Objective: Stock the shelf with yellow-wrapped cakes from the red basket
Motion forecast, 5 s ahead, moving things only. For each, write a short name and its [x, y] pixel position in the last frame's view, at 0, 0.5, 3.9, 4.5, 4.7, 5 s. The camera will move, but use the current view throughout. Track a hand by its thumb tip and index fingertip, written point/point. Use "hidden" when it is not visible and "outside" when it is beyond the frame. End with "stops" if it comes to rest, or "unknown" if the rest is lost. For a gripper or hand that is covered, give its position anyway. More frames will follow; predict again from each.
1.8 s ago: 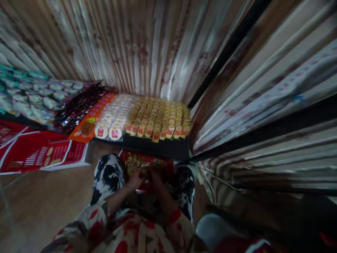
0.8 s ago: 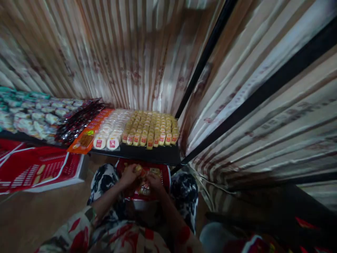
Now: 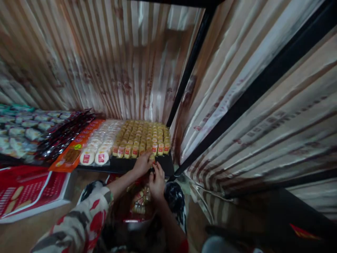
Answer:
yellow-wrapped cake with red label: [152, 159] [156, 152] stops
yellow-wrapped cake with red label: hidden hidden hidden [142, 182] [146, 176] [156, 165]
left hand: [152, 160]/[153, 153] [154, 154]/[157, 146] unknown
right hand: [153, 173]/[152, 164] [156, 164]/[155, 156] [143, 187]/[139, 189] [146, 178]/[144, 183] [151, 177]/[148, 176] [157, 175]/[158, 166]

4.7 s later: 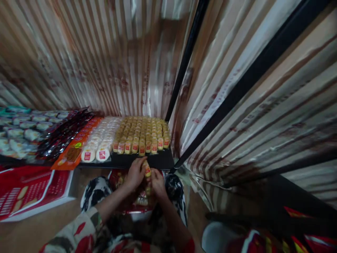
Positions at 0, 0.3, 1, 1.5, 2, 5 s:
yellow-wrapped cake with red label: [147, 170] [156, 159] [164, 147] [162, 146] stops
left hand: [143, 167]/[147, 158] [153, 157]/[157, 150] [164, 150]/[168, 145] [161, 154]/[165, 148] [160, 156]/[162, 150] [138, 174]/[137, 178]
right hand: [152, 170]/[149, 170] [157, 168]/[159, 159] [163, 160]/[167, 150] [163, 157]/[164, 150] [161, 157]/[161, 148] [147, 176]/[145, 175]

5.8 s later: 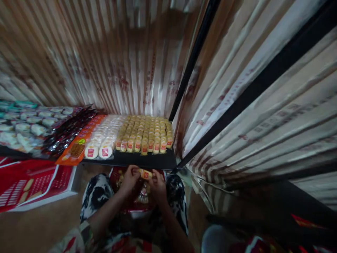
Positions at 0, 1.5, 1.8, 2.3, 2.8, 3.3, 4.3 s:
yellow-wrapped cake with red label: [146, 174] [173, 144] [172, 143] [171, 145] [170, 145] [169, 142] [169, 142]
left hand: [140, 172]/[138, 168] [173, 145]/[175, 145] [174, 152]/[178, 150] [172, 151]/[175, 150] [169, 149]/[174, 150] [168, 158]/[173, 152] [167, 155]/[172, 149]
right hand: [151, 177]/[152, 171] [166, 159]/[170, 149] [164, 158]/[166, 150] [173, 154]/[173, 150] [174, 147]/[171, 143] [175, 147]/[171, 144] [174, 129]/[169, 130]

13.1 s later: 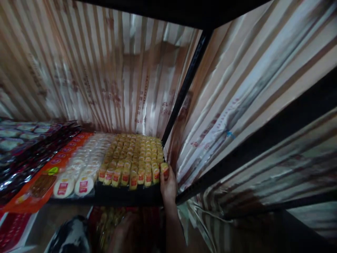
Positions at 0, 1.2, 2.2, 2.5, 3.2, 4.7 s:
yellow-wrapped cake with red label: [165, 171] [162, 148] [166, 147] [166, 148] [165, 150] [164, 150]
left hand: [134, 224]/[142, 216] [160, 145]/[160, 140] [166, 148]/[166, 146] unknown
right hand: [164, 172]/[169, 165] [165, 156]/[166, 151] [162, 157]/[161, 153] [162, 156]/[161, 152] [163, 157]/[163, 152] [137, 189]/[137, 181]

